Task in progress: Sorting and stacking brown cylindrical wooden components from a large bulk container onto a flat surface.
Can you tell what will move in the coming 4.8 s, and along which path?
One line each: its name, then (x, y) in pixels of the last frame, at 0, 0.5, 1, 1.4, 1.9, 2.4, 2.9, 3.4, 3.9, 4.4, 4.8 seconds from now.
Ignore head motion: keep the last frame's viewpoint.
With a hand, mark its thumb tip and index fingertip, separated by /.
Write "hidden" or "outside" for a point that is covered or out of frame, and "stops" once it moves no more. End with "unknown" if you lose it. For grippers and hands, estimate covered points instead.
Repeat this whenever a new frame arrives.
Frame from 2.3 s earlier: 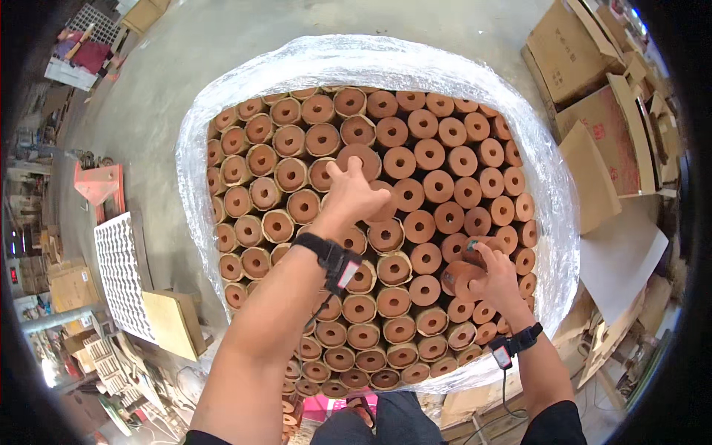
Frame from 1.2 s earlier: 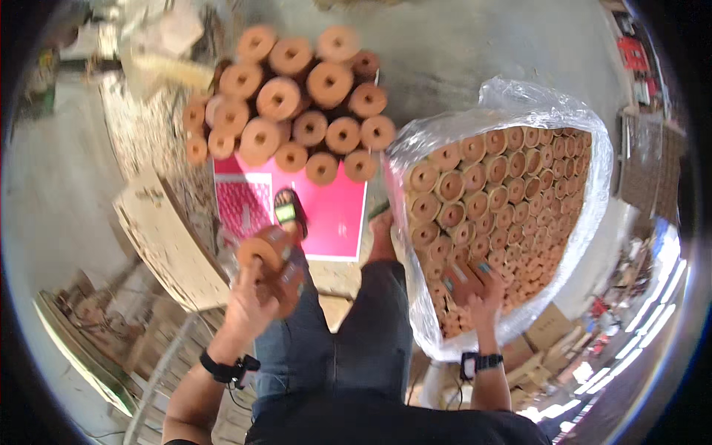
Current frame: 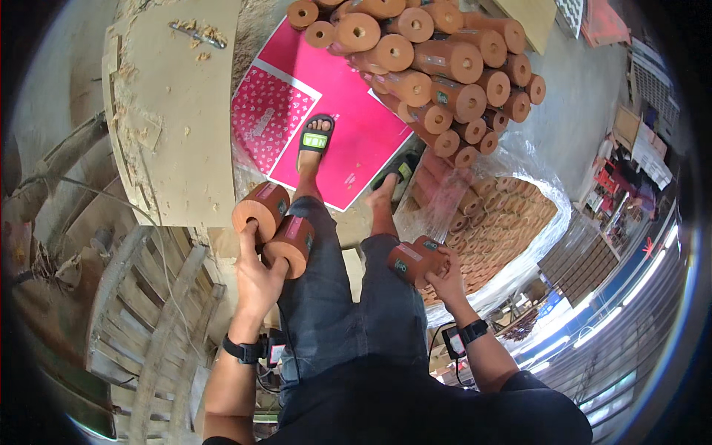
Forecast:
pair of brown wooden cylinders: (275, 228) (268, 232) (263, 222) (310, 191) (439, 116) (446, 98) (452, 96) hidden hidden hidden hidden
pair of brown wooden cylinders: (417, 259) (435, 270) (421, 240) (476, 160) (508, 141) (507, 136) (509, 152) (509, 159) (509, 159) hidden hidden
left hand: (275, 256)/(253, 220) (270, 260)/(245, 228) (263, 251)/(241, 215) (301, 231)/(302, 183) (420, 146)/(431, 134) (429, 111)/(453, 85) (446, 104)/(460, 84) (417, 99)/(421, 72) (444, 139)/(441, 122) (408, 265)/(410, 240) (429, 254)/(426, 239)
right hand: (427, 275)/(438, 248) (444, 282)/(455, 259) (426, 254)/(445, 230) (464, 174)/(489, 155) (475, 140)/(478, 124) (472, 123)/(483, 109) (470, 139)/(485, 133) (328, 298)/(324, 293) (295, 317)/(294, 315) (261, 322)/(261, 324) (285, 332)/(282, 330)

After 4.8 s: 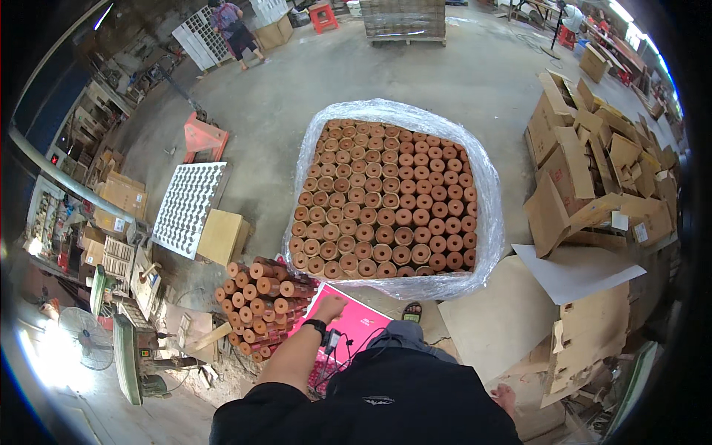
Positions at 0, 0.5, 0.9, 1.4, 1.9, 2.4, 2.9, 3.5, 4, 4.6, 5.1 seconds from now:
left hand: (347, 302)/(342, 303) (369, 297)/(346, 268) (370, 320)/(343, 295) (447, 288)/(411, 273) (484, 253)/(456, 243) (475, 231)/(456, 237) (445, 153)/(440, 167) (397, 118)/(387, 144) (393, 104)/(393, 124) (395, 120)/(400, 131) (406, 103)/(410, 107)
right hand: (500, 384)/(500, 385) (523, 356)/(521, 357) (537, 325)/(537, 326) (561, 277)/(561, 279) (575, 265)/(574, 269) (563, 191)/(561, 192) (553, 122)/(552, 124) (496, 40)/(497, 42) (419, 37)/(420, 39) (358, 48)/(358, 51) (320, 68)/(321, 70)

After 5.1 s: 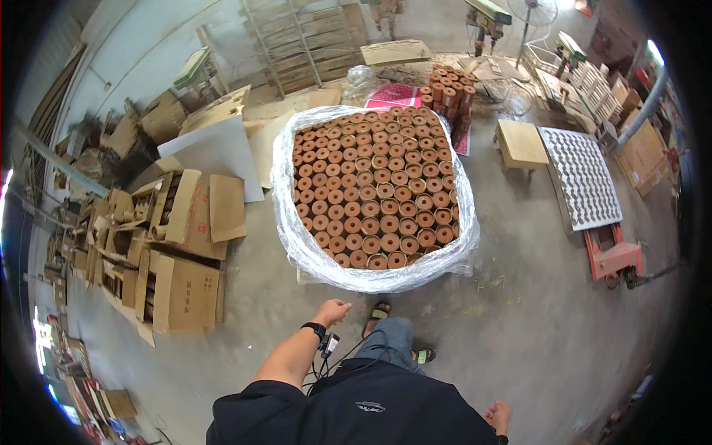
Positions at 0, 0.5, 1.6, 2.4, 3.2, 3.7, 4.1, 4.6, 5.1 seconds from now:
left hand: (349, 303)/(345, 308) (360, 300)/(357, 307) (385, 287)/(381, 294) (438, 263)/(431, 268) (481, 210)/(473, 217) (480, 208)/(475, 222) (500, 227)/(500, 239) (527, 167)/(514, 173) (525, 140)/(513, 146)
right hand: (497, 403)/(494, 403) (518, 366)/(516, 366) (536, 346)/(532, 348) (539, 345)/(536, 346) (665, 191)/(665, 193) (634, 158)/(634, 161) (615, 131)/(615, 133) (622, 132)/(622, 136) (581, 80)/(577, 77)

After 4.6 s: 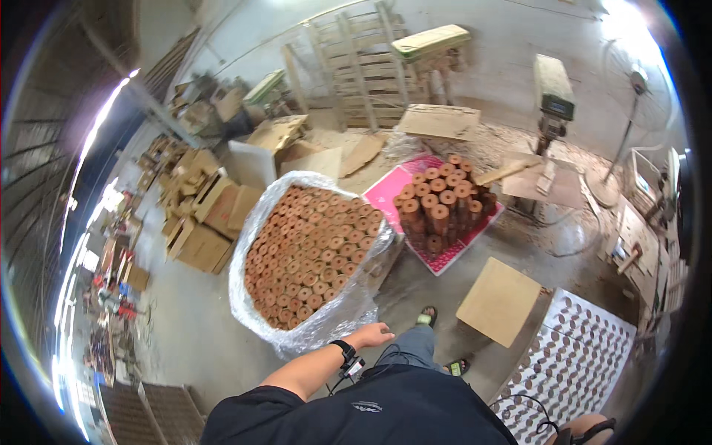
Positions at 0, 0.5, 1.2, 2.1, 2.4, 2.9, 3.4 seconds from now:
left hand: (393, 338)/(387, 331) (448, 307)/(441, 301) (462, 267)/(454, 266) (496, 250)/(486, 232) (499, 239)/(491, 220) (502, 236)/(496, 216) (512, 242)/(511, 215)
right hand: (565, 427)/(569, 426) (596, 282)/(596, 271) (543, 264)/(550, 254) (555, 257)/(555, 250) (549, 236)/(551, 231) (544, 227)/(545, 225) (555, 230)/(556, 229)

